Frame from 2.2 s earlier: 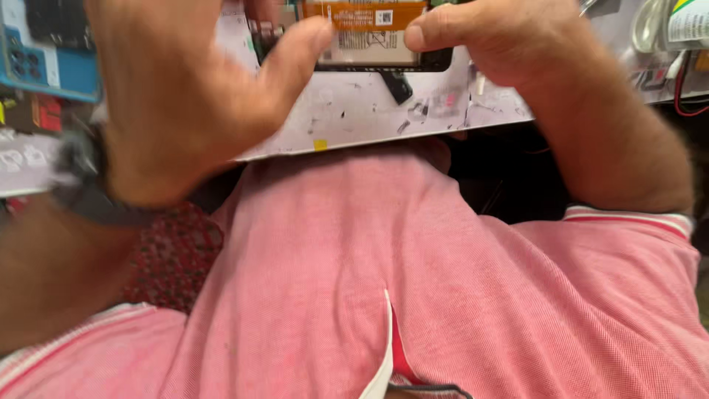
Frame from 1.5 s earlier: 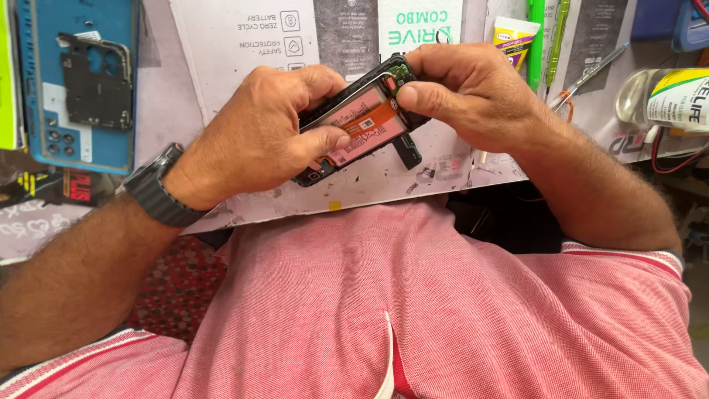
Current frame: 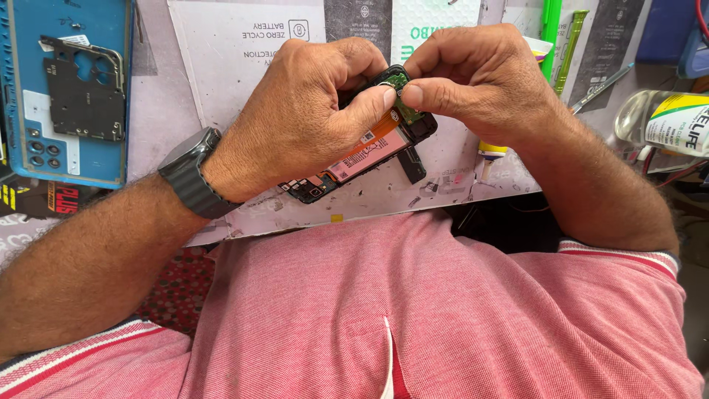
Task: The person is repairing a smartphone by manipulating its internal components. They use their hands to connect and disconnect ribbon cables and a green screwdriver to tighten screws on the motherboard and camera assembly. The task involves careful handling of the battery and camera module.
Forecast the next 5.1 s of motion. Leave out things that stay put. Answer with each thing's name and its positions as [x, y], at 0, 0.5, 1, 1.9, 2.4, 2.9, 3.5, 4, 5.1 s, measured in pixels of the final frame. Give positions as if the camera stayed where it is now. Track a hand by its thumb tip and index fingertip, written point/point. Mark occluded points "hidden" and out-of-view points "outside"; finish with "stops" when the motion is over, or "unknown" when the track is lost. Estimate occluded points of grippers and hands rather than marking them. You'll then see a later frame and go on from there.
opened smartphone: [357, 139] [350, 131] [353, 134] [353, 139] [350, 148] [354, 149] [363, 151] [354, 142] [349, 144]
small black speaker cover: [411, 163] [411, 163] [411, 163] [411, 163] [411, 163] [411, 163] [411, 163] [411, 163] [463, 126]
left hand: [388, 94]/[379, 90] [374, 74]/[369, 81] [374, 89]/[381, 79] [374, 95]/[382, 83] [380, 89]/[382, 92] [376, 90]/[381, 91] [384, 91]/[386, 100] [370, 77]/[360, 96] [370, 79]/[363, 90]
right hand: [413, 95]/[406, 80] [408, 118]/[409, 69] [404, 100]/[410, 71] [405, 103]/[408, 72] [406, 107]/[403, 77] [406, 110]/[409, 80] [411, 98]/[402, 79] unknown

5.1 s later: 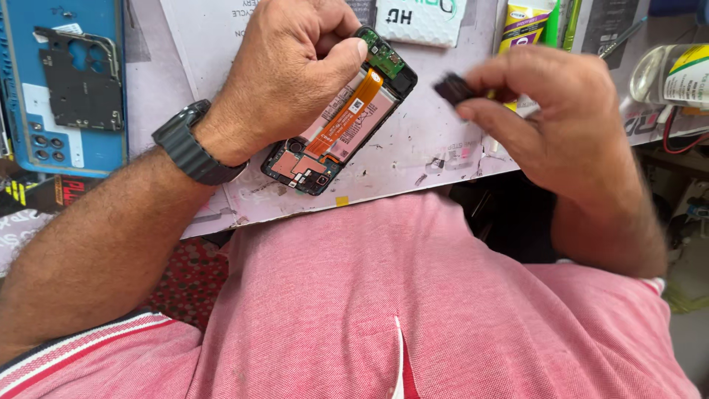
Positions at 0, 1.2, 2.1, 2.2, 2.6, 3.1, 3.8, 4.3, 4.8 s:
small black speaker cover: [456, 91] [397, 65] [389, 68] [386, 67] [386, 67] [454, 81] [465, 91] [478, 78] [399, 71]
left hand: [359, 44]/[352, 57] [347, 63]/[361, 59] [350, 63]/[361, 62] [351, 62]/[363, 61] [347, 61]/[361, 60] stops
right hand: [461, 108]/[472, 85] [410, 69]/[415, 48] [405, 74]/[408, 52] [402, 74]/[408, 50] [406, 81]/[409, 52] [457, 91]/[468, 85] [450, 113]/[462, 121] [483, 78]/[501, 65] [413, 76]/[419, 46]

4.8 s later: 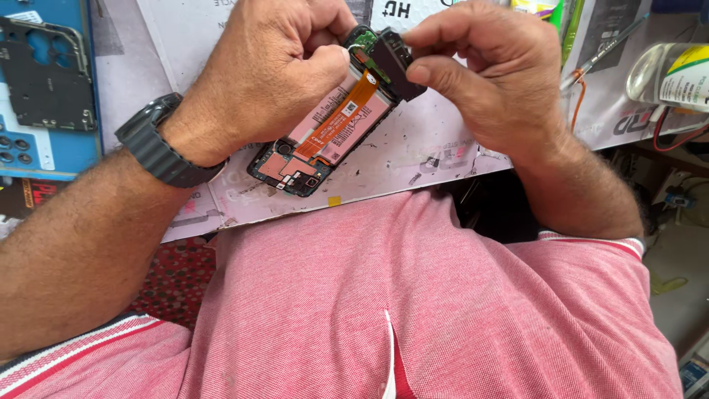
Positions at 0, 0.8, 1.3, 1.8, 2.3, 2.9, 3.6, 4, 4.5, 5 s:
opened smartphone: [332, 119] [330, 122] [331, 121] [334, 122] [337, 117] [354, 117] [343, 126] [357, 66] [342, 39] [327, 47]
small black speaker cover: [399, 65] [378, 66] [378, 65] [380, 65] [385, 63] [395, 75] [387, 80] [439, 53] [400, 69] [355, 126]
left hand: [338, 54]/[347, 63] [337, 58]/[346, 57] [344, 60]/[350, 61] [355, 63]/[358, 62] [367, 54]/[367, 54] [380, 72]/[367, 64] [381, 73]/[371, 65] outside [374, 108]/[337, 22] [349, 132]/[350, 40]
right hand: [412, 70]/[419, 38] [392, 70]/[396, 47] [396, 70]/[398, 46] [398, 72]/[402, 50] [399, 94]/[387, 59] [407, 107]/[398, 86] [391, 115]/[391, 87] [440, 65]/[430, 61] [387, 84]/[383, 59] [376, 110]/[365, 89]

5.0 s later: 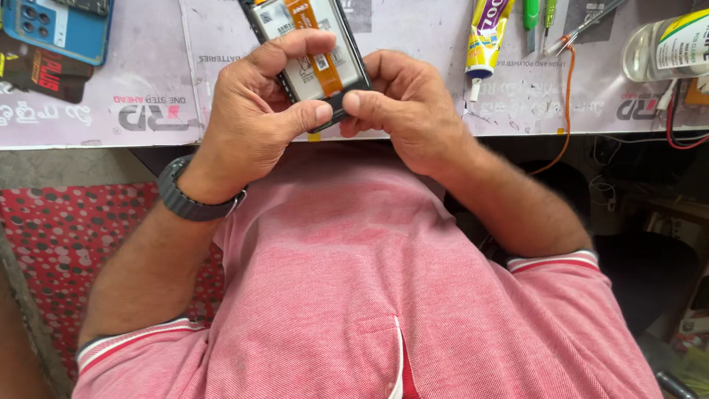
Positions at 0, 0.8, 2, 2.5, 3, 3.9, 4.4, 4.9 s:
opened smartphone: [308, 39] [304, 84] [343, 68] [338, 83] [342, 72] [291, 88] stops
small black speaker cover: [338, 106] [298, 165] [354, 140] [354, 149] [346, 125] [281, 156] stops
left hand: [331, 108]/[328, 36] [336, 132]/[346, 83] [323, 138]/[325, 75] [318, 154]/[324, 79] [333, 128]/[336, 96] [337, 139]/[350, 131] [338, 137]/[348, 133] [336, 132]/[329, 129]
right hand: [355, 94]/[349, 81] [392, 137]/[394, 130] [484, 98]/[519, 73] unknown

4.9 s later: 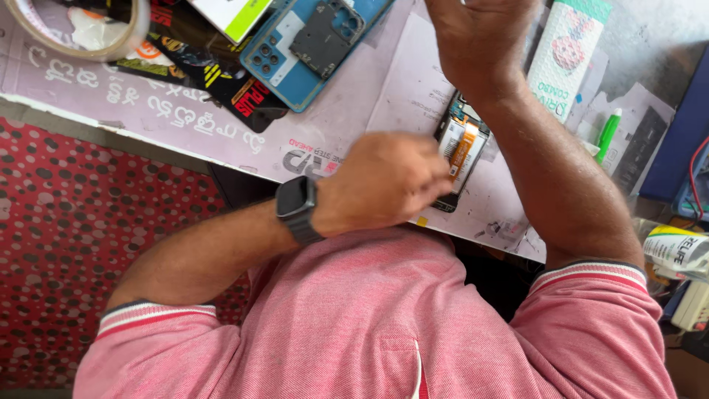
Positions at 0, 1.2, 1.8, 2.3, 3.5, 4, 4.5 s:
opened smartphone: [460, 147] [460, 147] [460, 147] [461, 131] [456, 135] stops
small black speaker cover: [444, 203] [444, 203] [444, 203] [448, 176] [455, 152] stops
metallic green screwdriver: hidden [485, 101] [526, 123] [506, 130] [509, 172] [499, 174] [490, 178]
left hand: [446, 189]/[437, 184] [435, 126]/[425, 125] [446, 129]/[434, 128] [439, 137]/[419, 119] [437, 150]/[435, 128] stops
right hand: outside/[440, 4] [498, 108]/[596, 64] [492, 137]/[607, 102] [523, 147]/[624, 121] [482, 172]/[567, 147] [474, 172]/[557, 149] [466, 176]/[539, 151]

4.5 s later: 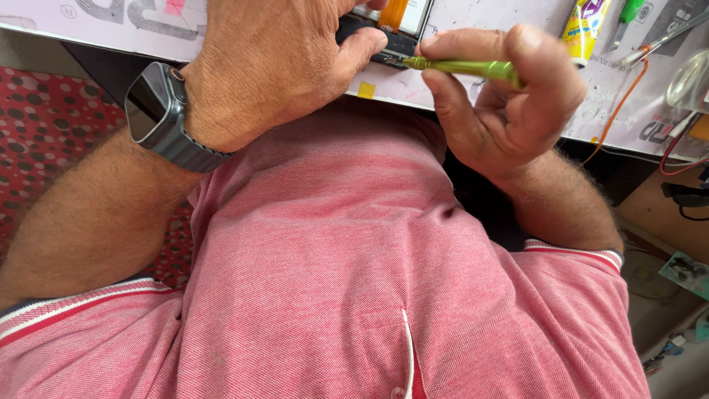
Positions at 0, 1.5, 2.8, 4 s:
metallic green screwdriver: [468, 68] [416, 66] hidden hidden
right hand: [423, 78]/[522, 32] [429, 83]/[452, 49] [436, 67]/[446, 53] [436, 65]/[450, 52]

